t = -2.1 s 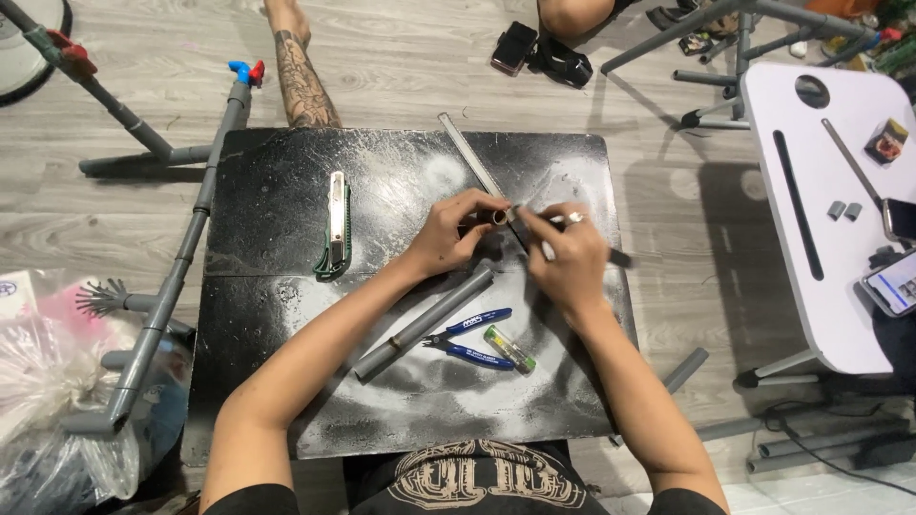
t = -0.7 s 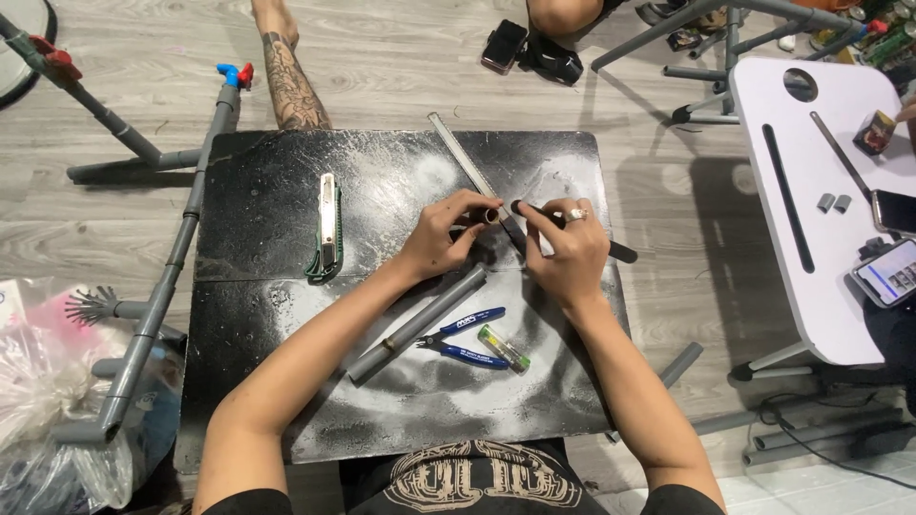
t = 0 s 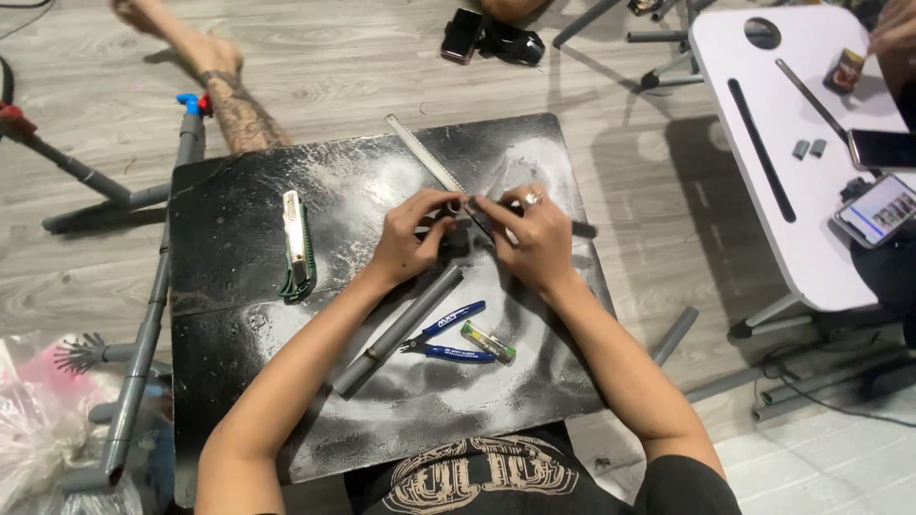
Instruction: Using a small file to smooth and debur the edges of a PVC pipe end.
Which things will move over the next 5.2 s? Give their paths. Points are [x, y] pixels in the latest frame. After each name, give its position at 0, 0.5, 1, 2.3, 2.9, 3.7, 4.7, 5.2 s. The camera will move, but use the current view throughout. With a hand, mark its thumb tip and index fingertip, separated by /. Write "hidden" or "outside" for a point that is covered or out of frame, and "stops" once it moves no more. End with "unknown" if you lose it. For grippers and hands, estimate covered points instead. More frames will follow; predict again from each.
short gray PVC pipe piece: [445, 209] [450, 211] [445, 211] [447, 224] [441, 225] [442, 226] [443, 226] [449, 238]
small flat dark file: [524, 213] [515, 221] [506, 223] [537, 224] [532, 231] [530, 224] [531, 229] [521, 245]
left hand: [453, 212]/[463, 190] [452, 209]/[466, 195] [458, 213]/[465, 195] [465, 229]/[468, 216] [465, 232]/[465, 218] [465, 230]/[466, 221] [462, 230]/[466, 216] [467, 238]/[472, 229]
right hand: [492, 212]/[477, 204] [480, 217]/[466, 211] [476, 220]/[467, 213] [485, 219]/[472, 219] [482, 225]/[475, 227] [479, 223]/[470, 227] [482, 225]/[471, 228] [481, 235]/[476, 231]

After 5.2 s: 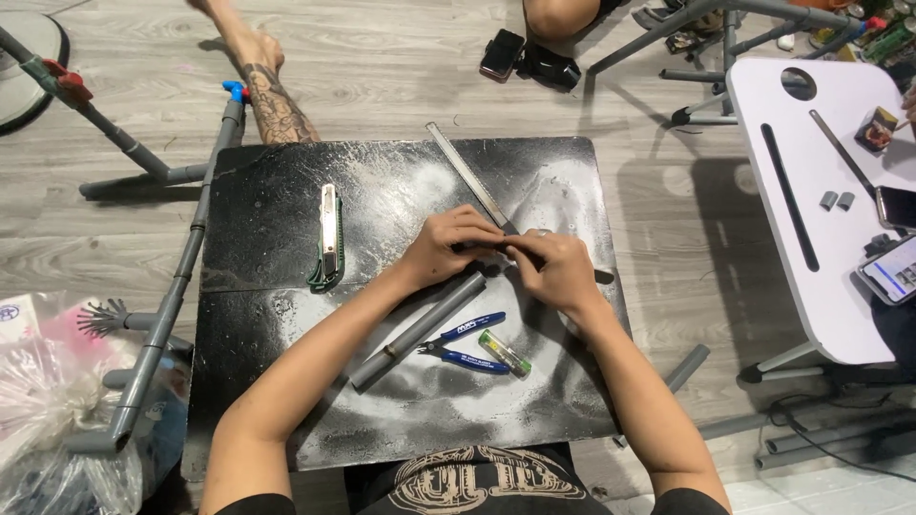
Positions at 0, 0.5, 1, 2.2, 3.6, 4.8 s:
short gray PVC pipe piece: [479, 246] [484, 237] [485, 239] hidden hidden [490, 228]
small flat dark file: [550, 260] [539, 251] [539, 251] [540, 253] [543, 252] [540, 241]
left hand: [497, 247]/[502, 240] [497, 240]/[500, 230] [495, 239]/[501, 230] [501, 240]/[505, 238] [501, 240]/[507, 234] [494, 229]/[497, 216]
right hand: [512, 246]/[507, 242] [514, 248]/[510, 232] [510, 252]/[507, 232] [509, 242]/[507, 236] [508, 247]/[510, 231] [519, 230]/[510, 219]

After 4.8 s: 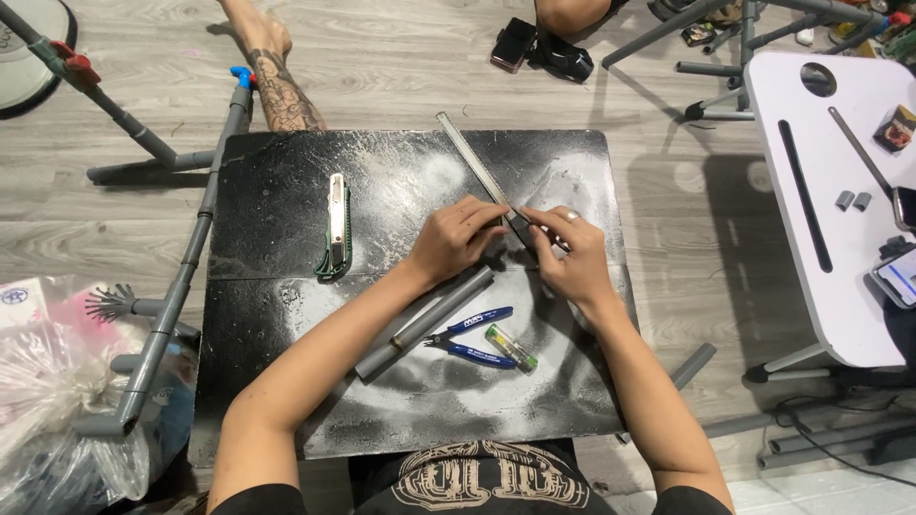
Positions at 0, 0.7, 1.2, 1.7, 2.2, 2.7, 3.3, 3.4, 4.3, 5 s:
small flat dark file: [551, 236] [534, 249] [535, 246] [536, 245] [531, 254] stops
left hand: [504, 223]/[507, 210] [508, 228]/[508, 234] [508, 228]/[501, 239] [510, 233]/[507, 240] [509, 234]/[508, 242] [507, 235]/[504, 245] [514, 235]/[499, 252] [512, 233]/[501, 250] [507, 232]/[508, 243] [510, 234]/[508, 244]
right hand: [529, 224]/[520, 213] [510, 238]/[505, 219] [512, 238]/[504, 219] [513, 239]/[504, 222] [509, 242]/[500, 223] [503, 246]/[494, 227] [515, 240]/[505, 223] [514, 241]/[503, 223] [509, 248]/[504, 227] [510, 251]/[505, 230]

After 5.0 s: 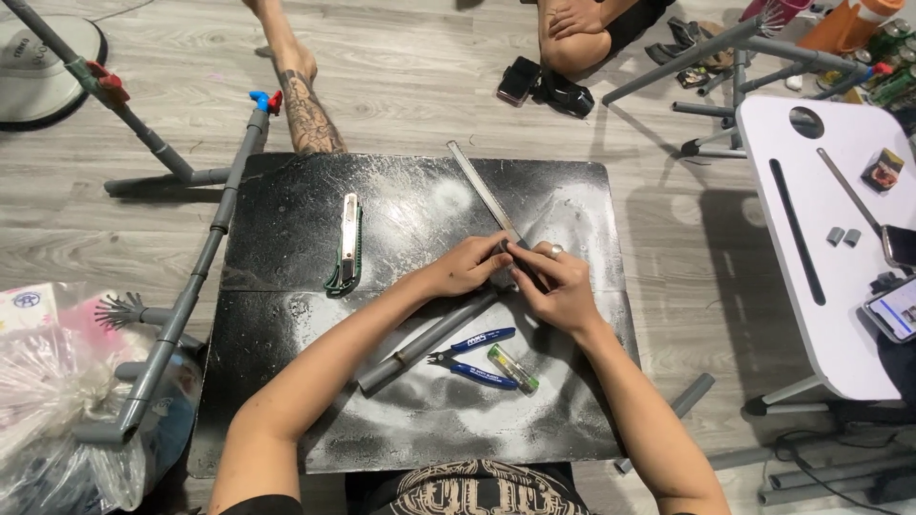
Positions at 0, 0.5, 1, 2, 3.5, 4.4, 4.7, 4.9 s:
left hand: [515, 252]/[513, 262] [515, 248]/[511, 264] [513, 246]/[518, 257] [511, 248]/[531, 237] [508, 247]/[527, 226] stops

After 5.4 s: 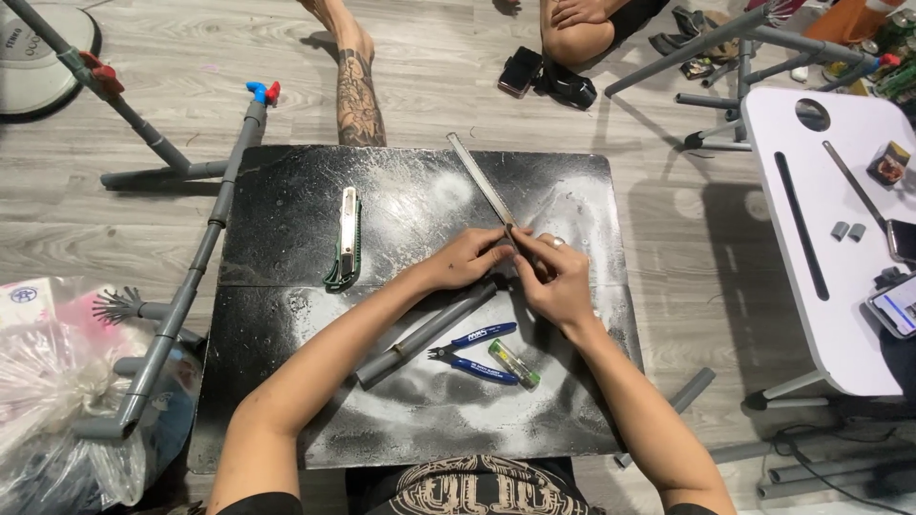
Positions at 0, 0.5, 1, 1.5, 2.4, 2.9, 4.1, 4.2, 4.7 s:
left hand: [514, 249]/[530, 241] [510, 246]/[526, 237] [505, 234]/[524, 229] [507, 236]/[527, 228] [506, 234]/[525, 224] [505, 233]/[524, 221] [501, 227]/[526, 216] [501, 231]/[524, 223] [503, 232]/[522, 235]

